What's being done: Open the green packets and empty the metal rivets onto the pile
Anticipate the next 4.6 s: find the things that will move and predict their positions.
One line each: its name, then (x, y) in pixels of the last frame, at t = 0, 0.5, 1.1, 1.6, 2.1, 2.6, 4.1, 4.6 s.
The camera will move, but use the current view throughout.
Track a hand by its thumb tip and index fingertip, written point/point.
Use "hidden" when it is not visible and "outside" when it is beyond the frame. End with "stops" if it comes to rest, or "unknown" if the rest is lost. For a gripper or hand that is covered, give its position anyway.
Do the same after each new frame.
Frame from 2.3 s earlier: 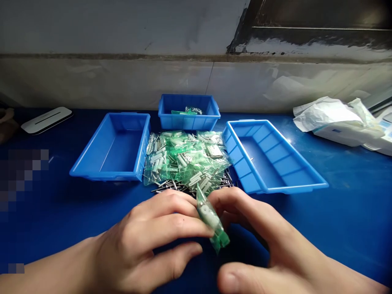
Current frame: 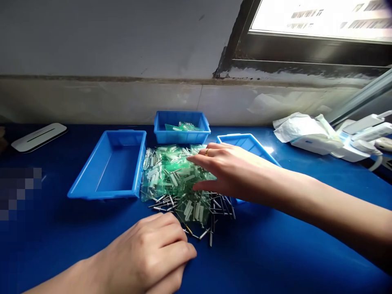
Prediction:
green packet of small parts: (196, 209) (196, 209) (196, 209) (199, 247) (194, 258) (194, 259) (194, 250) (193, 250)
left hand: (183, 248)/(196, 264) (186, 245)/(204, 242) (182, 246)/(202, 243) (201, 267)/(197, 267) (186, 251)/(182, 236) (187, 251)/(183, 272) (182, 251)/(179, 268) (185, 253)/(180, 264)
right hand: (194, 187)/(189, 165) (191, 184)/(183, 163) (190, 169)/(184, 161) (232, 253)/(219, 264) unknown

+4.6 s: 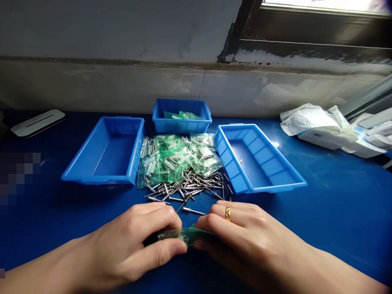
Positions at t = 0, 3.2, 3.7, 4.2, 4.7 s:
green packet of small parts: (186, 236) (187, 235) (186, 234) (187, 227) (188, 229)
left hand: (178, 238)/(172, 248) (175, 241)/(180, 256) (176, 238)/(178, 246) (175, 238)/(184, 243) (179, 235)/(187, 216)
right hand: (199, 234)/(202, 246) (220, 244)/(198, 227) (208, 242)/(183, 221) (201, 225)/(207, 249) (201, 228)/(202, 256)

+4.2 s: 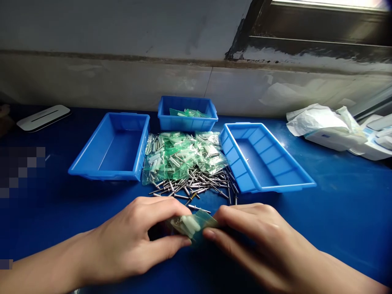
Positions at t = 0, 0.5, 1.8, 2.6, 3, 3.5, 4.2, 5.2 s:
green packet of small parts: (194, 225) (194, 226) (190, 235) (195, 219) (206, 219) (201, 213) (199, 213) (207, 214)
left hand: (181, 235)/(191, 240) (185, 232)/(193, 214) (181, 237)/(196, 248) (184, 231)/(182, 241) (196, 271)/(204, 237) (180, 219)/(183, 231) (183, 224)/(188, 206) (181, 229)/(198, 224)
right hand: (208, 223)/(214, 247) (208, 226)/(209, 254) (209, 233)/(201, 245) (212, 221)/(219, 238) (194, 265)/(188, 211) (209, 219)/(206, 224) (213, 225)/(206, 237) (213, 236)/(204, 237)

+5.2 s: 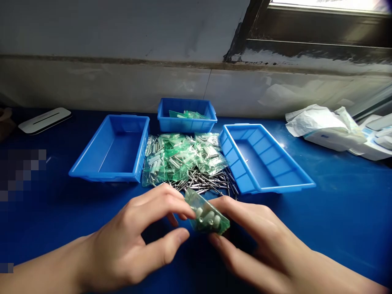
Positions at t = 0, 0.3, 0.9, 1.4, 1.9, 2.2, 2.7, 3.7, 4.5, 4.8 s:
green packet of small parts: (206, 215) (206, 216) (202, 215) (199, 217) (199, 222) (199, 223) (199, 222) (197, 220) (198, 221) (193, 224)
left hand: (181, 231)/(198, 225) (181, 219)/(191, 222) (178, 220)/(185, 233) (181, 218)/(181, 237) (185, 226)/(193, 231) (188, 239)/(197, 245) (188, 231)/(188, 243) (182, 223)/(189, 241) (183, 224)/(201, 236) (187, 235)/(197, 228)
right hand: (213, 237)/(204, 238) (221, 236)/(213, 251) (210, 219)/(212, 229) (208, 223)/(221, 237) (211, 218)/(214, 239) (209, 217)/(212, 240) (209, 225)/(208, 237) (211, 222)/(209, 235) (211, 218)/(241, 248) (214, 218)/(221, 234)

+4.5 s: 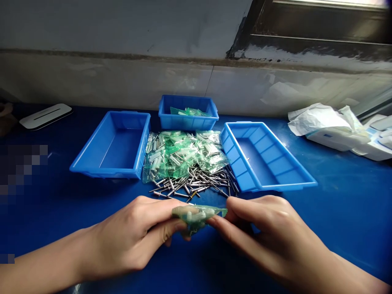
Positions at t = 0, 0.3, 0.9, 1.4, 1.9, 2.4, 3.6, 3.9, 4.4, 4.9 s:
green packet of small parts: (198, 217) (193, 220) (193, 211) (217, 217) (206, 220) (200, 211) (199, 212) (198, 214) (197, 212) (194, 215)
left hand: (183, 219)/(201, 231) (186, 230)/(196, 224) (182, 222)/(196, 216) (189, 250)/(212, 220) (180, 220)/(179, 238) (181, 222)/(173, 240) (178, 208)/(177, 227) (182, 212)/(179, 230) (180, 212)/(177, 229) (184, 233)/(196, 241)
right hand: (211, 214)/(241, 244) (214, 214)/(221, 230) (218, 219)/(211, 222) (211, 244)/(204, 229) (203, 228)/(199, 226) (210, 212)/(215, 232) (216, 207)/(228, 253) (217, 204)/(242, 260) (217, 201)/(225, 226) (213, 210)/(227, 222)

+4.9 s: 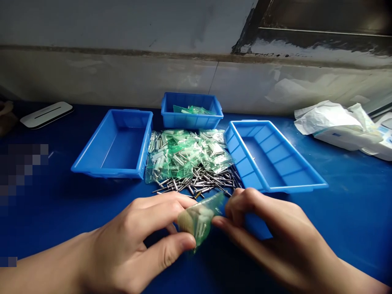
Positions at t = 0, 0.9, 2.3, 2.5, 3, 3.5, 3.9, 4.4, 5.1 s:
green packet of small parts: (200, 219) (205, 211) (200, 219) (209, 221) (204, 221) (202, 221) (200, 220) (203, 220) (220, 219)
left hand: (190, 237)/(203, 247) (187, 213)/(197, 221) (178, 218)/(198, 216) (181, 210)/(193, 216) (190, 222)/(192, 237) (187, 225)/(198, 243) (191, 235)/(196, 250) (188, 244)/(198, 239) (183, 274)/(224, 242)
right hand: (219, 213)/(235, 227) (217, 218)/(206, 225) (218, 228)/(205, 239) (219, 224)/(213, 234) (215, 230)/(227, 218) (223, 225)/(221, 242) (216, 237)/(207, 237) (211, 246)/(202, 239) (231, 232)/(219, 233)

